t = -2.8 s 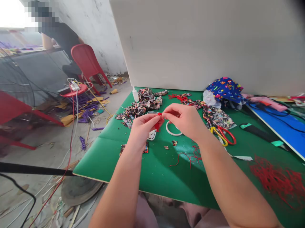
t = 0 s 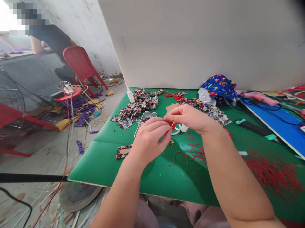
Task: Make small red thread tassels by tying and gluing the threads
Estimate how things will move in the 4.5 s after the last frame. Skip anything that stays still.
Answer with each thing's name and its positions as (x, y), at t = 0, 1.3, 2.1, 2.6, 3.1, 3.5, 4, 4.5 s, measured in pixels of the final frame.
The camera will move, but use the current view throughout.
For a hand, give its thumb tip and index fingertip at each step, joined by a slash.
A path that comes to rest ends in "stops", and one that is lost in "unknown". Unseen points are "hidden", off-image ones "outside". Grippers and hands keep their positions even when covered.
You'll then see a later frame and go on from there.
small red thread tassel: (173, 127) (175, 129) (165, 119) (179, 130) (177, 126) (176, 122) (176, 122) (179, 129)
left hand: (170, 131)/(175, 131) (172, 130)/(176, 132) (165, 121)/(169, 120) (179, 130)/(182, 131) (174, 129)/(178, 129) (176, 123)/(176, 121) (176, 123)/(175, 120) (180, 128)/(180, 127)
right hand: (165, 118)/(170, 126) (162, 115)/(161, 115) (177, 120)/(176, 121) (185, 120)/(183, 121) (176, 128)/(173, 128) (180, 125)/(178, 124) (182, 124)/(180, 121) (182, 125)/(179, 124)

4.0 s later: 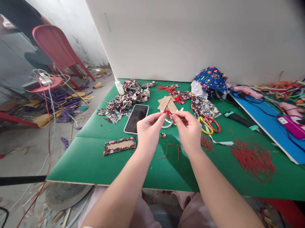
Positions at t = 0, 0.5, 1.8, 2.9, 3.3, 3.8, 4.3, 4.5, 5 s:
small red thread tassel: (168, 115) (171, 122) (172, 132) (171, 136) (169, 134) (166, 130) (169, 130) (165, 131) (163, 130)
left hand: (167, 115)/(167, 112) (171, 120)/(172, 120) (177, 128)/(175, 131) (178, 129)/(179, 130) (177, 128)/(175, 130) (174, 125)/(172, 127) (175, 126)/(173, 128) (169, 125)/(168, 127) (168, 126)/(166, 128)
right hand: (174, 116)/(171, 113) (174, 117)/(171, 116) (175, 116)/(175, 116) (183, 110)/(182, 112) (182, 111)/(180, 113) (181, 114)/(179, 115) (181, 111)/(181, 113) (178, 114)/(178, 115) (178, 115)/(178, 117)

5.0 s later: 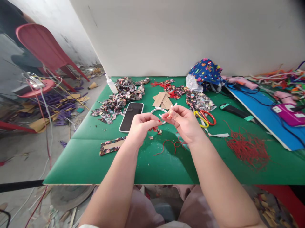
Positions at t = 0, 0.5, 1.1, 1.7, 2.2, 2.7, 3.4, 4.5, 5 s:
small red thread tassel: (156, 127) (158, 129) (167, 122) (150, 107) (155, 108) (148, 105) (146, 104) (144, 104) (147, 109)
left hand: (162, 123)/(160, 124) (163, 124)/(162, 125) (167, 123)/(168, 122) (154, 114)/(156, 113) (150, 109)/(153, 113) (153, 113)/(144, 90) (154, 108)/(153, 103) (142, 104)/(145, 99) (146, 105)/(146, 103)
right hand: (170, 111)/(171, 112) (169, 111)/(170, 113) (172, 110)/(173, 112) (144, 84)/(147, 89) (155, 81)/(158, 84) (142, 85)/(146, 90) (145, 75)/(148, 80) (137, 80)/(141, 87) (140, 78)/(145, 85)

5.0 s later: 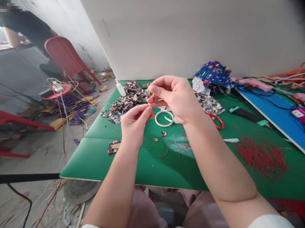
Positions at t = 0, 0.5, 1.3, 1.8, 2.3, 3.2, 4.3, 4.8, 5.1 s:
small red thread tassel: (152, 111) (147, 112) (149, 112) (143, 116) (136, 111) (143, 109) (153, 105) (149, 116) (151, 109)
left hand: (151, 108)/(151, 106) (149, 107)/(149, 105) (150, 107)/(150, 106) (145, 105)/(145, 104) (136, 104)/(137, 100) (143, 105)/(144, 102) (151, 113)/(155, 105) (151, 108)/(123, 86) (155, 109)/(136, 90)
right hand: (146, 84)/(150, 90) (151, 88)/(150, 93) (152, 91)/(153, 97) (159, 75)/(155, 81) (132, 104)/(128, 100) (137, 98)/(143, 101) (144, 88)/(149, 93) (137, 97)/(141, 101) (143, 87)/(146, 93)

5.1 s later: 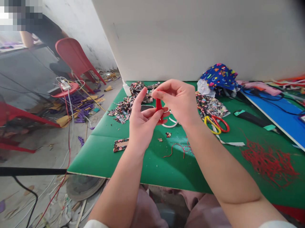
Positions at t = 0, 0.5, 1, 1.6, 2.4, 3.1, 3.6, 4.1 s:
small red thread tassel: (159, 109) (171, 97) (169, 97) (165, 101) (165, 101) (162, 101) (158, 106) (155, 113)
left hand: (164, 109)/(145, 90) (178, 123)/(177, 115) (174, 113)/(173, 108) (169, 110)/(169, 109) (170, 111)/(170, 111) (170, 112)/(169, 108) (161, 105)/(144, 90) (157, 104)/(144, 93)
right hand: (154, 87)/(155, 93) (172, 75)/(172, 78) (169, 75)/(172, 78) (161, 80)/(165, 82) (162, 79)/(166, 82) (160, 81)/(166, 86) (151, 90)/(160, 97) (148, 94)/(155, 102)

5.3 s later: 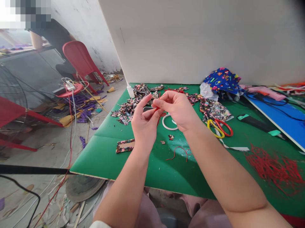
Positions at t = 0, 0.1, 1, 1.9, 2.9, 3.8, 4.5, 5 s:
small red thread tassel: (159, 114) (159, 114) (166, 110) (168, 110) (171, 108) (162, 110) (168, 105) (170, 108)
left hand: (162, 109)/(151, 95) (162, 109)/(151, 95) (168, 121)/(168, 106) (162, 117)/(166, 105) (168, 127)/(171, 109) (162, 109)/(166, 109) (167, 110)/(173, 115) (162, 108)/(164, 102)
right hand: (152, 98)/(159, 104) (153, 98)/(159, 104) (162, 92)/(164, 97) (162, 95)/(165, 99) (167, 90)/(171, 94) (160, 97)/(167, 100) (166, 89)/(168, 92) (166, 89)/(169, 94)

